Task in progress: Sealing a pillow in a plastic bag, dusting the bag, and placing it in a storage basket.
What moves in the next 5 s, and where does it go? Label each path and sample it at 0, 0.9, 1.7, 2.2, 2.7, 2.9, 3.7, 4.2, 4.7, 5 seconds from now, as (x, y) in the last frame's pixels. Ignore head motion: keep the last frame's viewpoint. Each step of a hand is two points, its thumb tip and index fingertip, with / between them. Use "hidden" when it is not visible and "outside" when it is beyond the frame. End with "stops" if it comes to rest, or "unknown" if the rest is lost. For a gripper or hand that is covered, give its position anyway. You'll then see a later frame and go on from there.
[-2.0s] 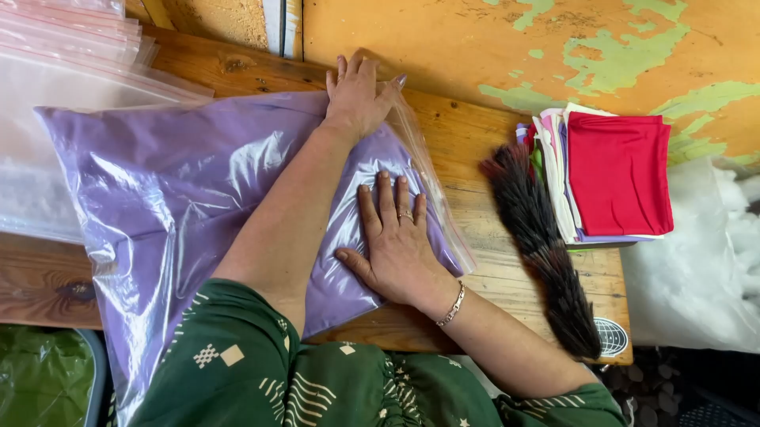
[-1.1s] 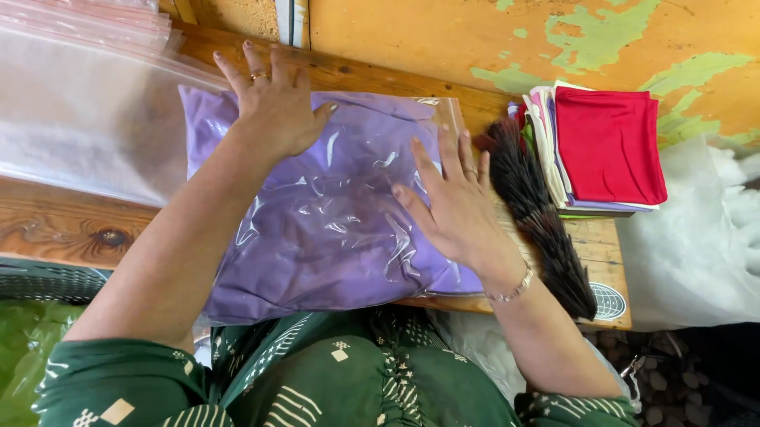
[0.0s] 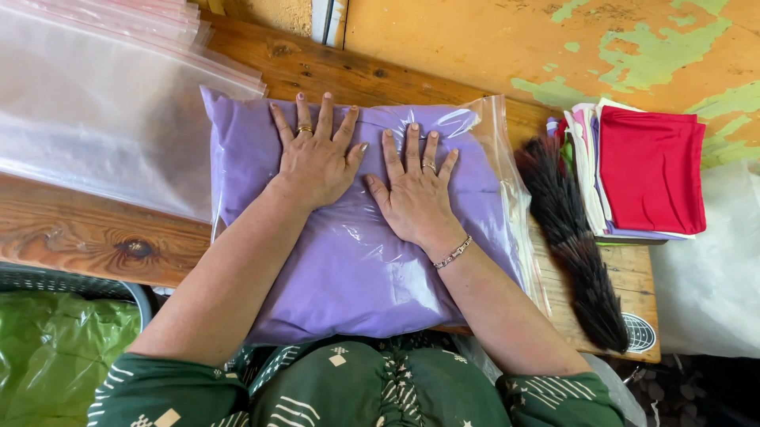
left hand: (363, 147)/(354, 111) (363, 139)/(351, 104) (368, 140)/(354, 106) (355, 148)/(342, 99) (567, 155)/(558, 121) (557, 151)/(547, 113) (468, 174)/(459, 115) (466, 172)/(458, 114) (462, 169)/(455, 115) (460, 168)/(444, 74)
right hand: (366, 179)/(387, 133) (370, 173)/(386, 126) (397, 212)/(417, 158) (400, 210)/(418, 160) (401, 213)/(421, 176) (405, 212)/(422, 171) (531, 190)/(543, 173) (523, 178)/(519, 189) (504, 212)/(511, 212) (510, 207)/(524, 182)

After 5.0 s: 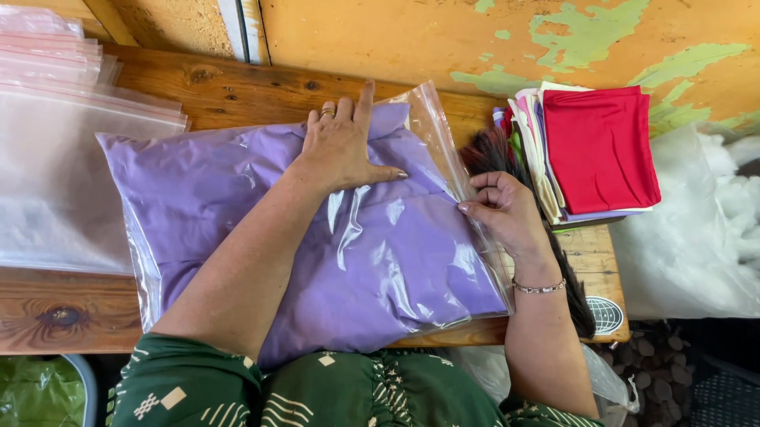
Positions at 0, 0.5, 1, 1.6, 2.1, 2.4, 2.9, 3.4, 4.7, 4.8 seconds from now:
purple pillow in a clear zip bag: (309, 235) (307, 232) (309, 236) (303, 235) (298, 233) stops
left hand: (402, 177)/(370, 82) (387, 119)/(378, 108) (410, 130)/(408, 127) (414, 139)/(407, 109) (419, 134)/(416, 111) (421, 137)/(422, 114) (427, 148)/(427, 124) (435, 159)/(435, 145) (434, 151)/(436, 148) (431, 148)/(433, 150)
right hand: (460, 209)/(471, 181) (464, 199)/(461, 198) (459, 204)/(460, 206) (458, 207)/(457, 208) (471, 197)/(477, 178) (434, 165)/(444, 156) (428, 175)/(435, 170) (431, 175)/(442, 176) (435, 169)/(446, 173) (430, 171)/(440, 172)

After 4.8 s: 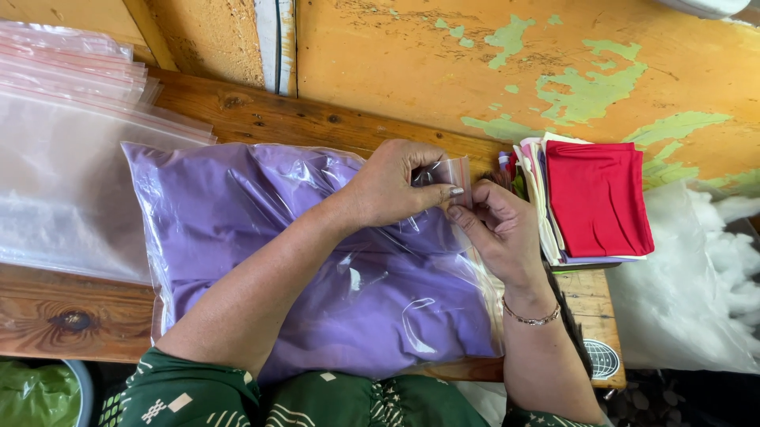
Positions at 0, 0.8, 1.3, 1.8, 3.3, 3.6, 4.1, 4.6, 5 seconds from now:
left hand: (448, 189)/(450, 190) (460, 194)/(461, 187) (467, 199)/(463, 185) (431, 133)/(428, 140) (425, 208)/(407, 208) (431, 218)/(416, 216) (430, 210)/(415, 212) (436, 215)/(421, 212) (433, 208)/(414, 207)
right hand: (445, 209)/(454, 211) (453, 198)/(455, 195) (458, 198)/(460, 202) (452, 206)/(458, 205) (446, 226)/(451, 223) (446, 221)/(449, 225) (438, 227)/(449, 211) (446, 219)/(450, 225) (442, 221)/(448, 220)

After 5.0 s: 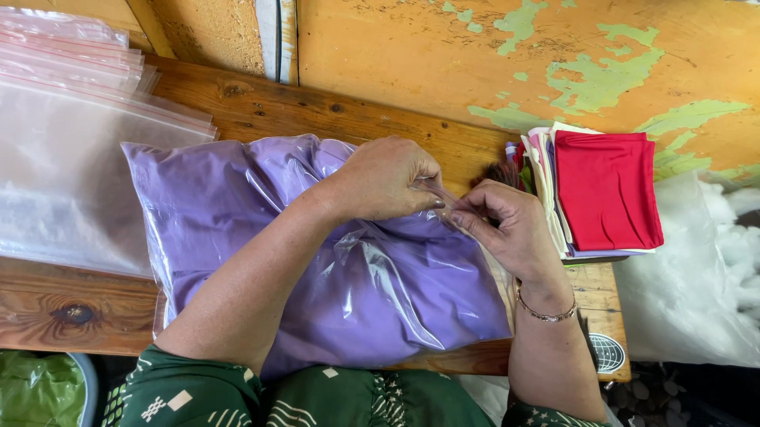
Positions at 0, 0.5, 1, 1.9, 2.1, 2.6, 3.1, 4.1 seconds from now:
left hand: (440, 200)/(421, 199) (437, 200)/(422, 205) (446, 206)/(430, 207) (443, 205)/(429, 194) (428, 191)/(422, 191) (442, 202)/(441, 197) (445, 196)/(444, 137) (446, 163)/(445, 161)
right hand: (450, 214)/(456, 212) (447, 216)/(453, 215) (450, 218)/(456, 216) (450, 206)/(455, 204) (439, 216)/(452, 199) (447, 209)/(454, 205) (449, 200)/(451, 202) (452, 197)/(458, 203)

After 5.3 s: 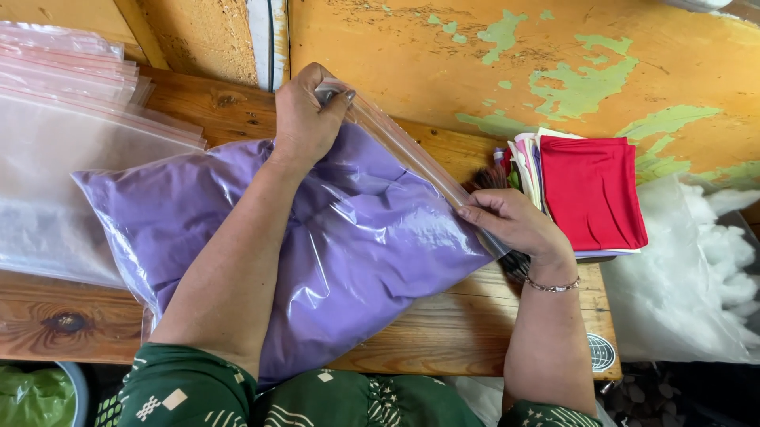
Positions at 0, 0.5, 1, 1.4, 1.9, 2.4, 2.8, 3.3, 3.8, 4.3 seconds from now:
purple pillow in a clear zip bag: (297, 237) (296, 237) (277, 225) (286, 232) (330, 257) (301, 206) (276, 222) (279, 217) (273, 206) (272, 204)
left hand: (349, 93)/(341, 94) (360, 93)/(353, 94) (457, 209)/(443, 174) (396, 281)/(408, 220) (414, 366)/(428, 281) (348, 292)/(379, 257) (415, 321)/(416, 282) (416, 328)/(408, 278) (432, 260)/(433, 226) (431, 269)/(429, 223)
right hand: (461, 211)/(472, 228) (459, 205)/(458, 209) (448, 199)/(449, 200) (449, 205)/(450, 201) (448, 217)/(451, 204) (443, 204)/(454, 202) (439, 191)/(447, 167) (449, 233)/(456, 208) (408, 316)/(419, 277) (404, 338)/(412, 313)

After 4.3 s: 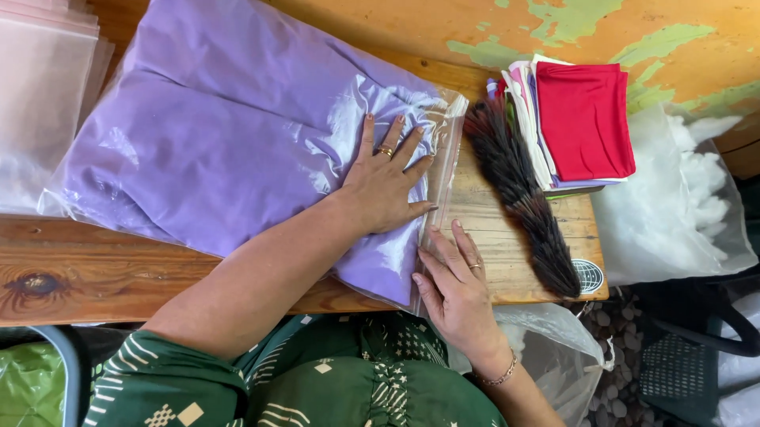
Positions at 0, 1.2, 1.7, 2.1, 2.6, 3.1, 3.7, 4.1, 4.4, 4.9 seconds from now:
purple pillow in a clear zip bag: (258, 142) (258, 145) (252, 143) (250, 139) (250, 146) (244, 151) stops
left hand: (434, 205)/(429, 159) (432, 229)/(427, 160) (433, 231)/(423, 153) (435, 229)/(423, 147) (427, 170)/(413, 136) (422, 173)/(404, 131) (427, 174)/(406, 128) (424, 154)/(402, 118) (427, 149)/(403, 115) (427, 182)/(402, 125)
right hand: (412, 275)/(419, 250) (427, 222)/(431, 190) (420, 143)/(432, 126) (416, 99)/(431, 89) (438, 174)/(436, 148) (439, 219)/(419, 188) (456, 262)/(438, 243) (429, 238)/(431, 265) (431, 238)/(429, 244) (431, 263)/(429, 280)

